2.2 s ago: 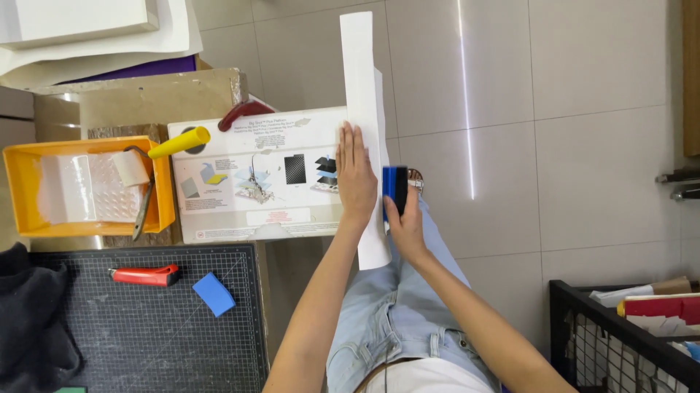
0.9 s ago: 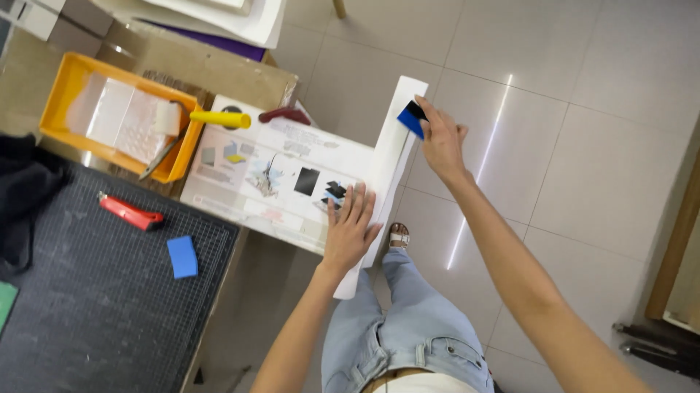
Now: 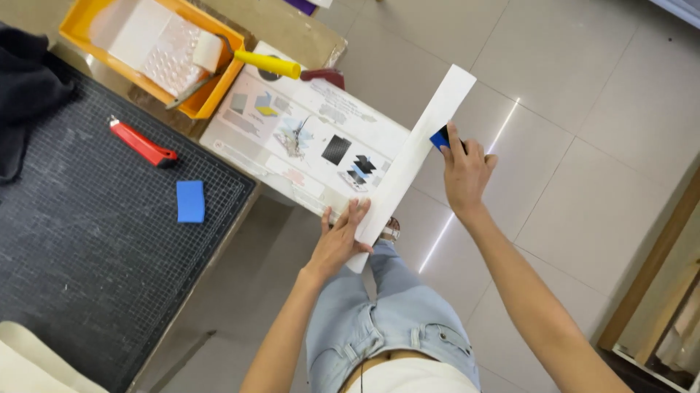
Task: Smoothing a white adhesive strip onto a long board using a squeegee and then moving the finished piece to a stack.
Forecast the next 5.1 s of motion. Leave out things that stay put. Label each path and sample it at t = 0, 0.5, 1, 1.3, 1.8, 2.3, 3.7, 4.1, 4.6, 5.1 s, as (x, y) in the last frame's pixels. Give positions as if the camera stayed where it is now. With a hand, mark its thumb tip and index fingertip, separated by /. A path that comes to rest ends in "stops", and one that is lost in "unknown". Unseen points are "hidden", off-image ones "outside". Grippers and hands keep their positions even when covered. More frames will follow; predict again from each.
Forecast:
blue squeegee with black felt edge: (442, 138) (405, 187) (438, 148) (402, 186) (360, 241) (408, 147) (449, 165) (420, 134) (430, 141) (424, 130)
board tray covered with white adhesive sheet: (411, 166) (415, 163) (410, 161) (415, 164) (410, 156) (407, 166) (387, 210) stops
left hand: (375, 256)/(363, 203) (377, 256)/(363, 201) (370, 251)/(361, 199) (369, 252)/(351, 197) (366, 251)/(343, 196) (366, 254)/(340, 198) (422, 167)/(429, 105) (421, 170)/(422, 102) (420, 172)/(419, 104) (384, 167)/(377, 131)
right hand: (440, 160)/(437, 147) (417, 188)/(411, 171) (437, 166)/(433, 149) (402, 200)/(398, 182) (373, 237)/(363, 224) (419, 159)/(408, 146) (442, 172)/(450, 163) (430, 135)/(430, 133) (429, 141)/(432, 137) (428, 131)/(431, 126)

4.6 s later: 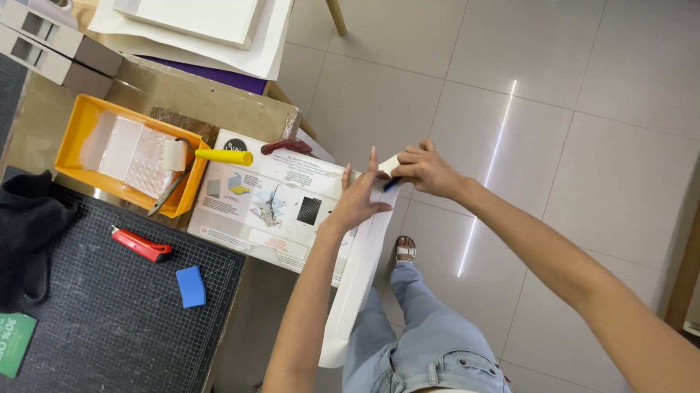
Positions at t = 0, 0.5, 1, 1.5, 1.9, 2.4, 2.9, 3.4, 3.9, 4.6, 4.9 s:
blue squeegee with black felt edge: (393, 182) (382, 176) (422, 293) (409, 263) (398, 238) (401, 234) (399, 231) (399, 232) (400, 228) (434, 222) (405, 202)
board tray covered with white adhesive sheet: (362, 259) (361, 259) (368, 253) (418, 246) (389, 239) (384, 232) (376, 237) (377, 237) (370, 229) (383, 226) (383, 229)
left hand: (392, 213)/(372, 151) (353, 219)/(338, 187) (340, 325)/(338, 328) (414, 168)/(411, 168) (380, 157)/(374, 161) (338, 348)/(342, 303) (411, 185)/(424, 176) (376, 223)/(358, 204) (367, 215)/(347, 184) (405, 233)/(404, 204) (375, 247)/(382, 221)
right hand: (392, 183)/(394, 178) (386, 176)/(387, 171) (430, 271)/(410, 281) (407, 282)/(411, 264) (383, 231)/(387, 227) (382, 230)/(391, 237) (378, 228)/(386, 233) (378, 228)/(386, 236) (372, 227)/(387, 232) (432, 221)/(442, 205) (397, 213)/(406, 191)

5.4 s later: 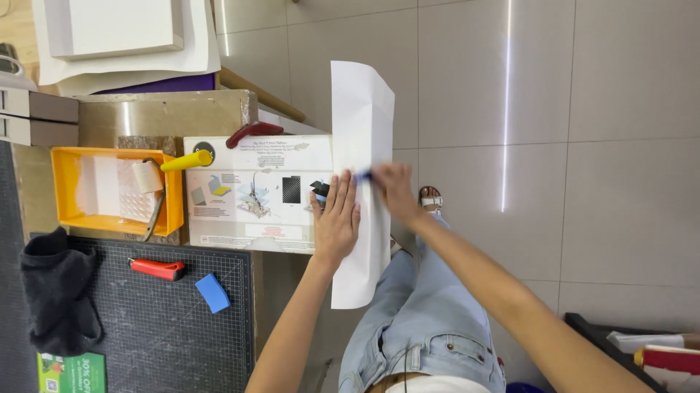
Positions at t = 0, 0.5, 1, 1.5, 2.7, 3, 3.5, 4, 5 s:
blue squeegee with black felt edge: (366, 176) (364, 135) (360, 218) (365, 195) (357, 227) (359, 199) (355, 230) (394, 161) (376, 255)
board tray covered with white adhesive sheet: (362, 184) (358, 180) (353, 181) (354, 184) (351, 179) (345, 167) (344, 172) (350, 169) (356, 163)
left hand: (359, 204)/(355, 176) (347, 201)/(340, 176) (331, 206)/(319, 183) (327, 208)/(315, 187) (367, 263)/(361, 269) (366, 256)/(358, 259) (365, 261)/(363, 265) (360, 258)/(357, 263) (333, 252)/(331, 260)
right hand: (372, 182)/(362, 168) (373, 149)/(360, 129) (371, 213)/(355, 200) (382, 199)/(365, 184) (360, 233)/(348, 207) (373, 211)/(359, 199) (368, 225)/(354, 215) (394, 165)/(391, 161) (363, 243)/(381, 247)

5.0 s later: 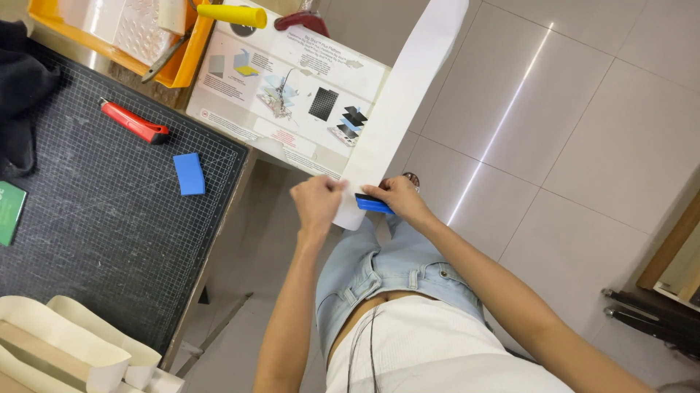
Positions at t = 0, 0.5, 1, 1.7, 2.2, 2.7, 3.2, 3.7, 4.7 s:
blue squeegee with black felt edge: (373, 203) (375, 197) (435, 57) (362, 160) (408, 97) (428, 46) (390, 108) (347, 191) (363, 171)
board tray covered with white adhesive sheet: (397, 107) (397, 108) (392, 108) (394, 108) (391, 107) (387, 110) (386, 116) (392, 111) (392, 118)
left hand: (337, 182)/(331, 190) (349, 203)/(340, 202) (361, 197)/(349, 196) (363, 191)/(353, 196) (360, 191)/(352, 199) (355, 198)/(348, 196) (359, 192)/(352, 203) (363, 196)/(354, 202) (362, 201)/(340, 198)
right hand: (366, 187)/(379, 199) (361, 186)/(377, 197) (441, 72)/(438, 43) (378, 162)/(370, 142) (404, 120)/(403, 103) (429, 59)/(423, 31) (392, 105)/(380, 103) (353, 188)/(344, 183) (379, 169)/(365, 157)

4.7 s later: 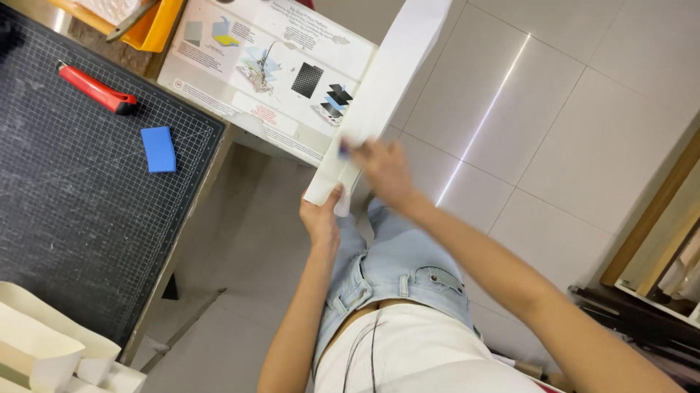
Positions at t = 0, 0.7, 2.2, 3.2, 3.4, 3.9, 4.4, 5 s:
blue squeegee with black felt edge: (347, 148) (377, 113) (364, 180) (460, 98) (443, 70) (418, 48) (452, 95) (356, 161)
board tray covered with white adhesive sheet: (378, 98) (379, 91) (383, 98) (377, 142) (370, 138) (363, 142) (363, 135) (354, 145)
left hand: (345, 182)/(321, 180) (346, 182)/(321, 180) (425, 71)/(448, 56) (403, 92)/(424, 48) (403, 94)/(427, 56) (413, 122)/(436, 92) (420, 93)/(425, 56) (388, 68)/(413, 57)
right hand: (364, 147)/(350, 134) (378, 130)/(365, 112) (367, 150)/(373, 152) (447, 70)/(453, 51) (428, 48)/(436, 28) (413, 32)/(415, 33) (456, 75)/(453, 76) (361, 175)/(353, 168)

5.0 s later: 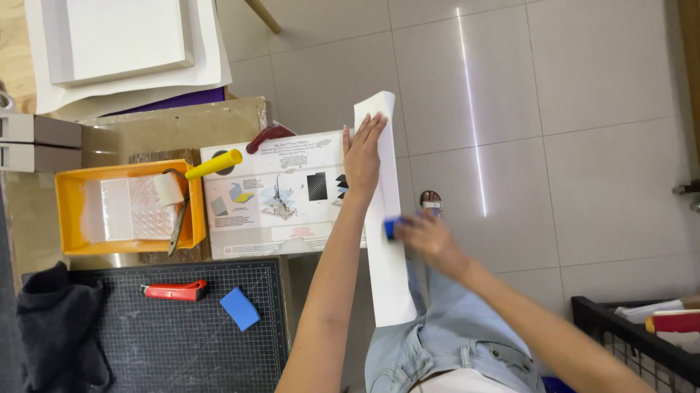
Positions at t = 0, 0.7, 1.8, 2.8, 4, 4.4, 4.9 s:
blue squeegee with black felt edge: (395, 227) (383, 170) (384, 217) (392, 134) (368, 136) (368, 131) (373, 190)
left hand: (372, 138)/(386, 118) (365, 137)/(385, 124) (387, 216)/(383, 210) (380, 142)/(392, 114) (376, 149)/(359, 126) (375, 143)/(358, 118) (382, 199)/(363, 175)
right hand: (406, 236)/(396, 234) (394, 177)/(384, 176) (398, 236)/(384, 220) (387, 183)/(400, 151) (391, 184)/(401, 147) (397, 185)/(401, 161) (398, 185)/(401, 158)

